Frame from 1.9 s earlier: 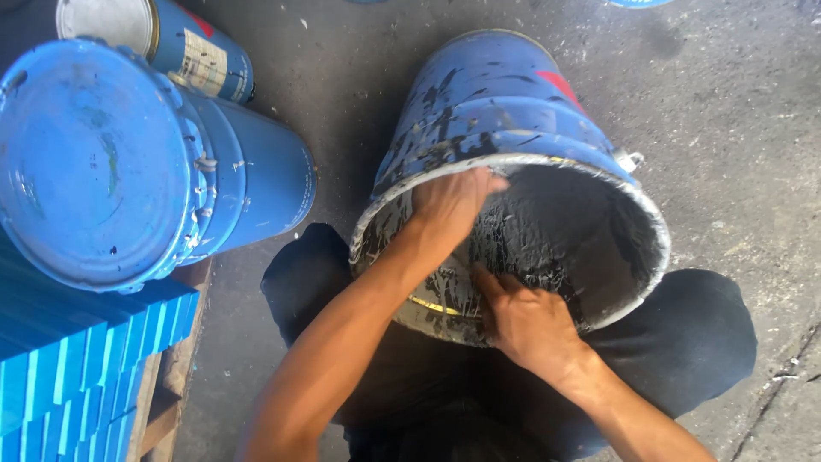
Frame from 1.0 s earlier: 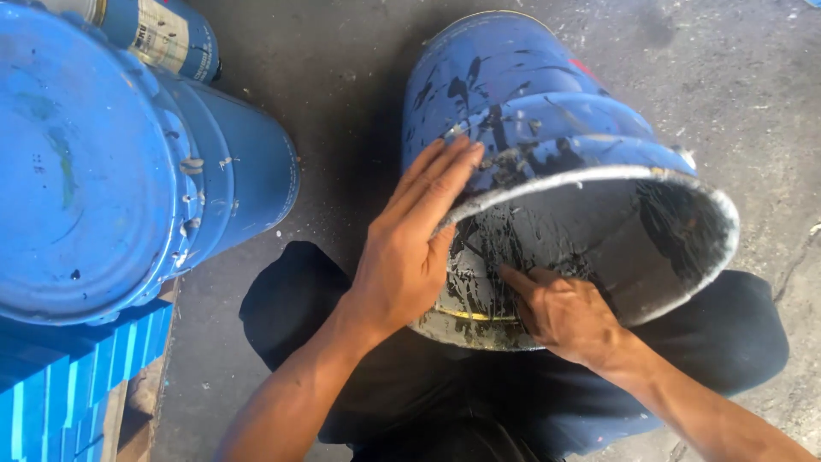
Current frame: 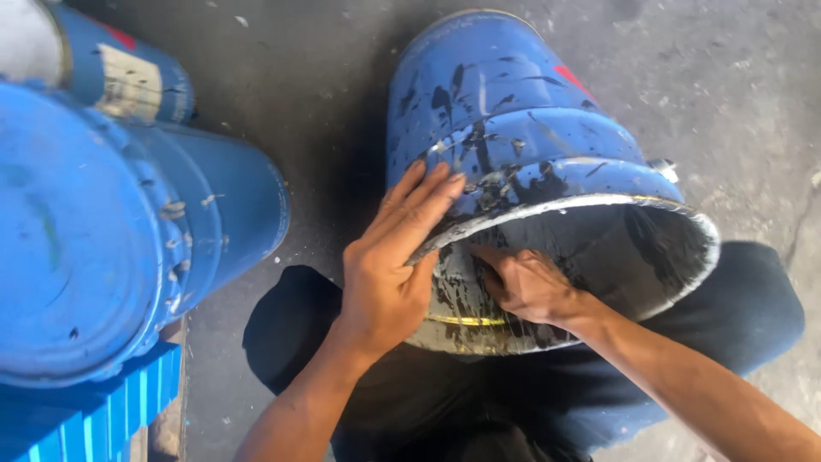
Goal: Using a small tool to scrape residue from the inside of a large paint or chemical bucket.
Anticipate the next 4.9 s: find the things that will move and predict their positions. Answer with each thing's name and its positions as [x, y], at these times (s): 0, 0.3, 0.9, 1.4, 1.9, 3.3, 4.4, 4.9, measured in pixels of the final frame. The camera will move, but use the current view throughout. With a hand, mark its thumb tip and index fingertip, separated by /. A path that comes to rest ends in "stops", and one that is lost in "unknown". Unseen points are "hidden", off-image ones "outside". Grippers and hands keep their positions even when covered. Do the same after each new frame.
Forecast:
open blue paint-stained metal bucket: [532, 186] [546, 206] [559, 188] [569, 193] [579, 207] [542, 199] [570, 186] [586, 199]
small dark-handled scraper: hidden [500, 269] [556, 289] [574, 276] hidden hidden hidden hidden
left hand: [429, 241]/[456, 176] [438, 234]/[454, 179] [458, 234]/[466, 174] [508, 317]/[454, 244] [530, 236]/[594, 170] [548, 239]/[598, 117] [555, 221]/[619, 102] [555, 241]/[617, 127]
right hand: [491, 277]/[470, 243] [501, 273]/[493, 242] [552, 306]/[542, 265] [565, 302]/[563, 254] [578, 290]/[565, 235] [559, 242]/[564, 244] [557, 271]/[535, 225] [550, 256]/[522, 214]

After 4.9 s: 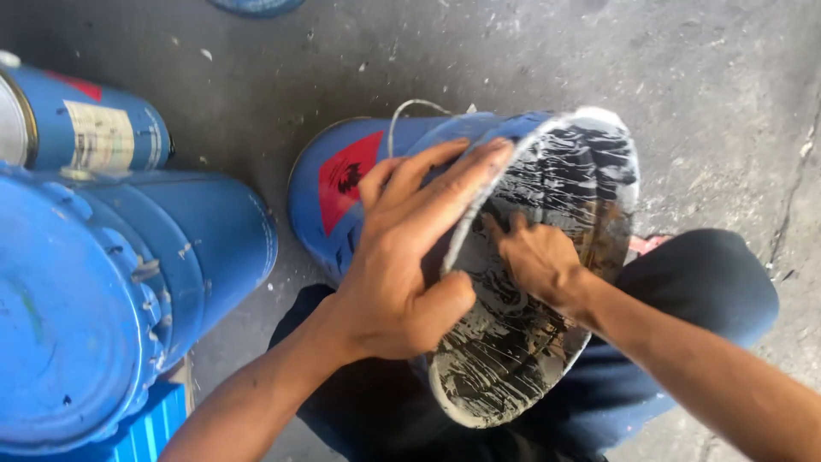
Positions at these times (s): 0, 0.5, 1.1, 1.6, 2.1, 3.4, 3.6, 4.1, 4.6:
open blue paint-stained metal bucket: [472, 237] [477, 249] [463, 249] [456, 245] [436, 260] [470, 255] [470, 257] [481, 267] [469, 275]
small dark-handled scraper: hidden [480, 208] hidden hidden hidden hidden hidden hidden [457, 224]
left hand: [452, 281]/[488, 162] [444, 296]/[485, 165] [441, 291]/[481, 172] [436, 284]/[476, 156] [427, 297]/[457, 179] [442, 288]/[462, 172] [439, 289]/[461, 171] [437, 296]/[464, 177] [433, 302]/[461, 186]
right hand: [518, 253]/[485, 214] [496, 221]/[496, 219] [481, 221]/[469, 217] [492, 233]/[490, 236] [523, 249]/[500, 237] [477, 253]/[468, 230] [463, 261]/[456, 221] [455, 297]/[449, 284] [478, 239]/[465, 218]

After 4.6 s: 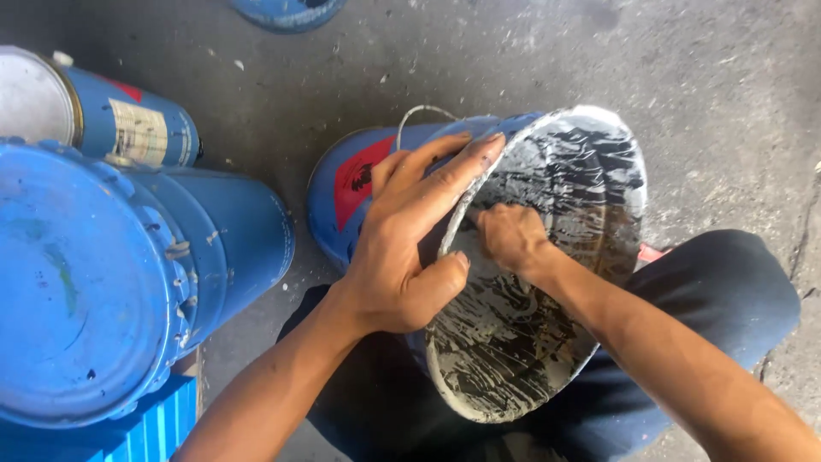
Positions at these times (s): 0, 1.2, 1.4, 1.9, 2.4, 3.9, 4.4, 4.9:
open blue paint-stained metal bucket: [488, 237] [477, 235] [480, 231] [492, 239] [492, 244] [436, 225] [406, 223] [423, 222]
small dark-handled scraper: [470, 219] [475, 265] [501, 264] [533, 258] [578, 280] [563, 260] [589, 274] [590, 275]
left hand: [451, 265]/[482, 152] [448, 258]/[482, 144] [455, 261]/[480, 151] [454, 261]/[482, 150] [455, 260]/[516, 181] [503, 274]/[512, 187] [417, 254]/[426, 128] [445, 271]/[449, 239]
right hand: [489, 234]/[477, 214] [491, 281]/[462, 237] [512, 280]/[489, 237] [533, 266]/[521, 244] [594, 311]/[560, 256] [584, 286]/[567, 241] [620, 329]/[601, 279] [614, 329]/[590, 274]

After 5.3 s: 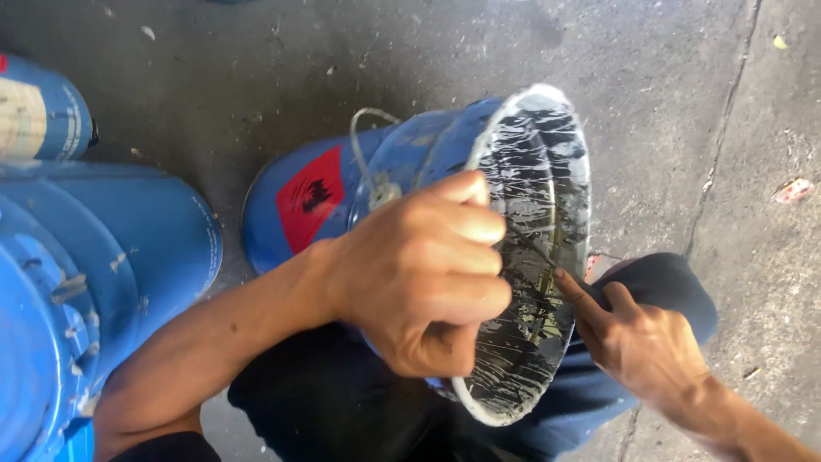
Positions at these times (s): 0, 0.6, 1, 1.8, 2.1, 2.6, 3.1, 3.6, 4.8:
open blue paint-stained metal bucket: [436, 231] [467, 230] [499, 241] [511, 271] [507, 264] [482, 273] [456, 260] [456, 242] [447, 248]
small dark-handled scraper: [552, 263] [553, 241] [545, 221] [540, 281] [538, 302] [572, 294] [547, 295] [528, 318] [525, 335]
left hand: [455, 310]/[426, 300] [458, 337]/[429, 328] [477, 328]/[450, 329] [513, 387]/[495, 372] [494, 373]/[470, 362] [531, 303]/[547, 286] [518, 237]/[595, 200] [560, 276]/[607, 260] [559, 274]/[605, 259]
right hand: [582, 317]/[555, 267] [573, 281]/[533, 236] [567, 233]/[515, 212] [519, 248]/[494, 231] [578, 331]/[526, 287] [626, 331]/[579, 284] [595, 325]/[552, 291] [551, 352]/[513, 307] [545, 382]/[529, 330]

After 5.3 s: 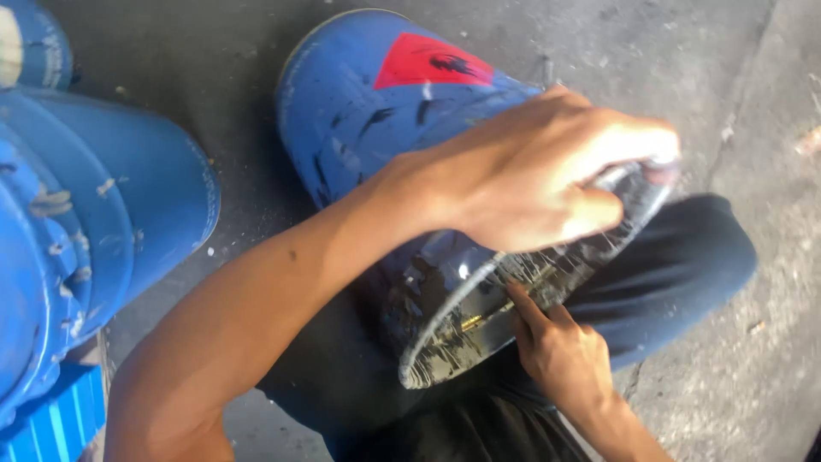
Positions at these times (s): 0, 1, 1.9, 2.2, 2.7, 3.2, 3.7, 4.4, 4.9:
open blue paint-stained metal bucket: [459, 190] [445, 200] [458, 189] [463, 194] [463, 193] [464, 195] [464, 188] [459, 188] [451, 173]
small dark-handled scraper: [511, 284] [513, 288] [516, 301] [513, 295] [521, 289] [522, 299] [536, 324] [537, 316] [522, 303]
left hand: [593, 204]/[632, 196] [599, 200]/[631, 187] [600, 202]/[649, 180] [606, 210]/[653, 185] [598, 205]/[644, 189] [594, 212]/[644, 188] [600, 195]/[640, 175] [602, 215]/[637, 192] [600, 194]/[642, 170]
right hand: [517, 324]/[509, 282] [511, 308]/[510, 279] [526, 338]/[518, 291] [521, 316]/[517, 287] [526, 307]/[520, 266] [545, 320]/[531, 280] [548, 365]/[544, 314] [549, 359]/[540, 310] [534, 348]/[530, 305]

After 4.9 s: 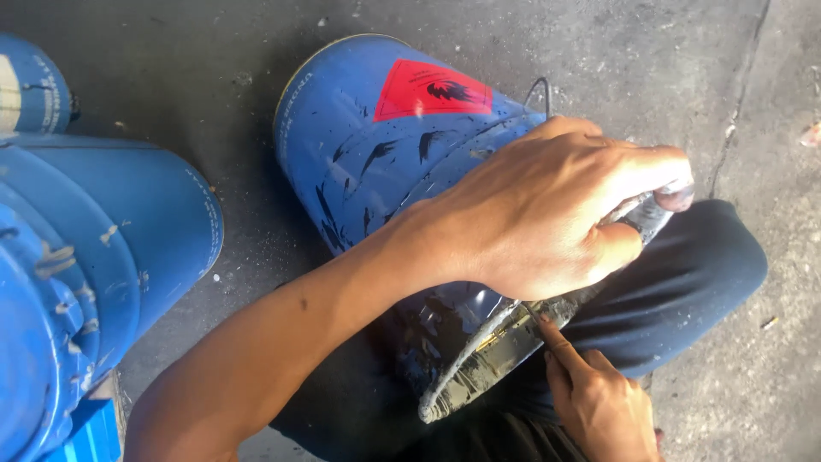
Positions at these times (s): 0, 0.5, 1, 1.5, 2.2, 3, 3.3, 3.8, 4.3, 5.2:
open blue paint-stained metal bucket: [459, 212] [464, 220] [488, 234] [569, 255] [500, 201] [486, 190] [482, 196] [481, 198] [484, 197] [488, 200]
small dark-handled scraper: [534, 316] [527, 298] [540, 296] [591, 280] [543, 303] [531, 304] [524, 305] stops
left hand: [619, 235]/[665, 210] [614, 225]/[655, 203] [618, 227]/[682, 183] [656, 237]/[704, 179] [466, 243]/[462, 239] [444, 235]/[446, 240] [428, 211]/[424, 207] [456, 233]/[449, 242] [447, 232]/[442, 237] [458, 222]/[443, 233]
right hand: [549, 360]/[542, 317] [526, 312]/[523, 282] [549, 345]/[542, 302] [599, 321]/[594, 273] [581, 350]/[554, 306] [587, 352]/[545, 314] [581, 352]/[543, 314] [579, 353]/[538, 316] [566, 358]/[538, 318] [564, 362]/[542, 320]

